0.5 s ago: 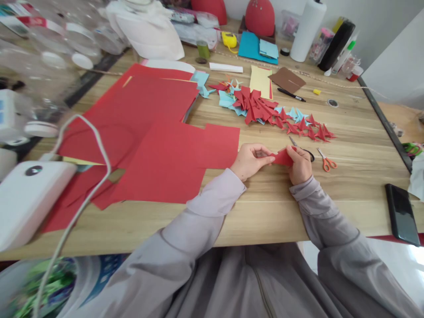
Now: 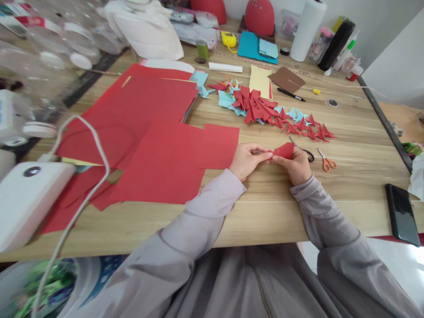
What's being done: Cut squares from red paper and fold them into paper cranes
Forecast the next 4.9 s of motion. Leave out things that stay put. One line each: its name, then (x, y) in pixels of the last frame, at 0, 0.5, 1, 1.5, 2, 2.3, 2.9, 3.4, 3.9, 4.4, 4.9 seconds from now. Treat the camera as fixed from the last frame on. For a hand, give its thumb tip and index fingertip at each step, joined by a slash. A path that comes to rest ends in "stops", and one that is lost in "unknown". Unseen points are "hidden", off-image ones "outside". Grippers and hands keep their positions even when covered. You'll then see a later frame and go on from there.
partly folded red paper crane: (284, 152) (282, 151) (284, 147) (283, 143) (287, 146) (287, 148) (288, 148) (285, 148) (282, 147) (280, 146) (283, 153)
left hand: (277, 154)/(270, 153) (275, 149)/(270, 152) (275, 153)/(269, 148) (269, 146)/(273, 141) (275, 153)/(274, 142) (274, 152)/(268, 141) (275, 150)/(271, 147) (272, 153)/(271, 142) (274, 156)/(268, 152) (273, 154)/(268, 152) (273, 159)/(274, 156)
right hand: (272, 157)/(275, 154) (271, 156)/(272, 154) (277, 150)/(278, 149) (291, 141)/(286, 146) (274, 154)/(280, 146) (274, 154)/(280, 148) (276, 154)/(281, 142) (276, 151)/(279, 144) (274, 157)/(283, 134) (276, 158)/(281, 145) (269, 162)/(272, 154)

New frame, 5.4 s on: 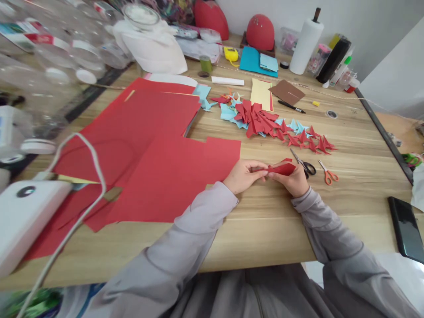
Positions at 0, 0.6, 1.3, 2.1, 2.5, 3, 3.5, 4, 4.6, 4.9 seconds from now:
left hand: (272, 172)/(270, 170) (271, 170)/(270, 165) (271, 169)/(269, 165) (267, 169)/(268, 165) (266, 165)/(264, 161) (271, 170)/(270, 167) (268, 166)/(268, 162) (266, 166)/(269, 164) (263, 165)/(271, 162) (262, 162)/(269, 156)
right hand: (267, 175)/(270, 171) (270, 169)/(271, 167) (270, 170)/(272, 164) (269, 170)/(268, 166) (271, 169)/(270, 154) (270, 171)/(270, 167) (272, 167)/(271, 163) (272, 168)/(273, 164) (273, 167)/(275, 163) (275, 166)/(277, 162)

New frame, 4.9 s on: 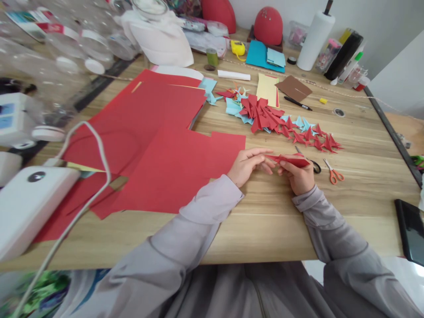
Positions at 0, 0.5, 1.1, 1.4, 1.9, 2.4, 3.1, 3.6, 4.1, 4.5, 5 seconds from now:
partly folded red paper crane: (291, 161) (289, 163) (287, 162) (287, 162) (286, 163) (283, 164) (282, 162) (284, 163) (279, 158) (281, 160) (282, 162)
left hand: (267, 158)/(274, 153) (276, 165)/(277, 160) (276, 167)/(276, 164) (275, 164)/(276, 156) (281, 169)/(276, 168) (275, 170)/(269, 173) (274, 170)/(268, 174) (278, 174)/(274, 169) (278, 167)/(268, 169) (283, 171)/(273, 172) (279, 172)/(275, 174)
right hand: (280, 162)/(282, 159) (276, 165)/(279, 159) (276, 167)/(279, 166) (278, 167)/(281, 166) (277, 168)/(277, 167) (278, 169)/(279, 166) (272, 174)/(284, 146) (273, 173)/(280, 150) (291, 157)/(282, 153) (272, 169)/(274, 168) (272, 167)/(276, 170)

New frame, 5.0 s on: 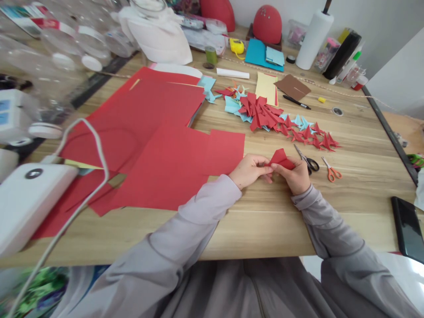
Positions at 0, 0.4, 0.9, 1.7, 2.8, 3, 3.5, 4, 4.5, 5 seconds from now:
partly folded red paper crane: (280, 160) (278, 161) (280, 161) (287, 158) (277, 171) (277, 172) (277, 176) (278, 179) (279, 180) (281, 181)
left hand: (278, 170)/(273, 172) (279, 170)/(273, 174) (279, 172)/(273, 174) (281, 167)/(274, 166) (276, 161)/(276, 160) (276, 162)/(275, 161) (274, 163)/(272, 167) (273, 164)/(271, 168) (281, 165)/(273, 170) (281, 160)/(274, 169)
right hand: (270, 164)/(275, 168) (281, 155)/(276, 168) (275, 161)/(275, 171) (277, 160)/(279, 163) (272, 168)/(276, 169) (272, 169)/(274, 170) stops

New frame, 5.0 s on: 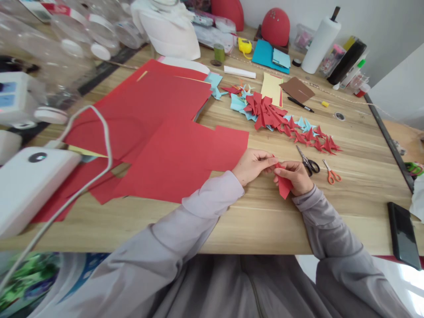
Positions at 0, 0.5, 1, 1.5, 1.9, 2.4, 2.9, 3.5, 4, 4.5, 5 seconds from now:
left hand: (285, 159)/(276, 168) (279, 153)/(271, 165) (278, 150)/(273, 161) (275, 148)/(270, 161) (280, 158)/(272, 165) (277, 154)/(273, 166) (271, 148)/(267, 161) (275, 151)/(269, 165) (283, 163)/(270, 169) (279, 156)/(273, 166) (277, 153)/(269, 163)

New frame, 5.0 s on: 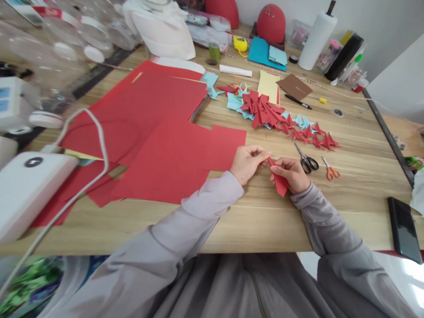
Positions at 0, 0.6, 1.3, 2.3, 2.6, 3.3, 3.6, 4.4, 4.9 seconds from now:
left hand: (274, 151)/(267, 161) (274, 156)/(272, 152) (273, 154)/(271, 153) (275, 156)/(271, 159) (273, 151)/(271, 160) (276, 154)/(269, 161) (276, 152)/(269, 160) (281, 160)/(273, 168) (275, 149)/(272, 165)

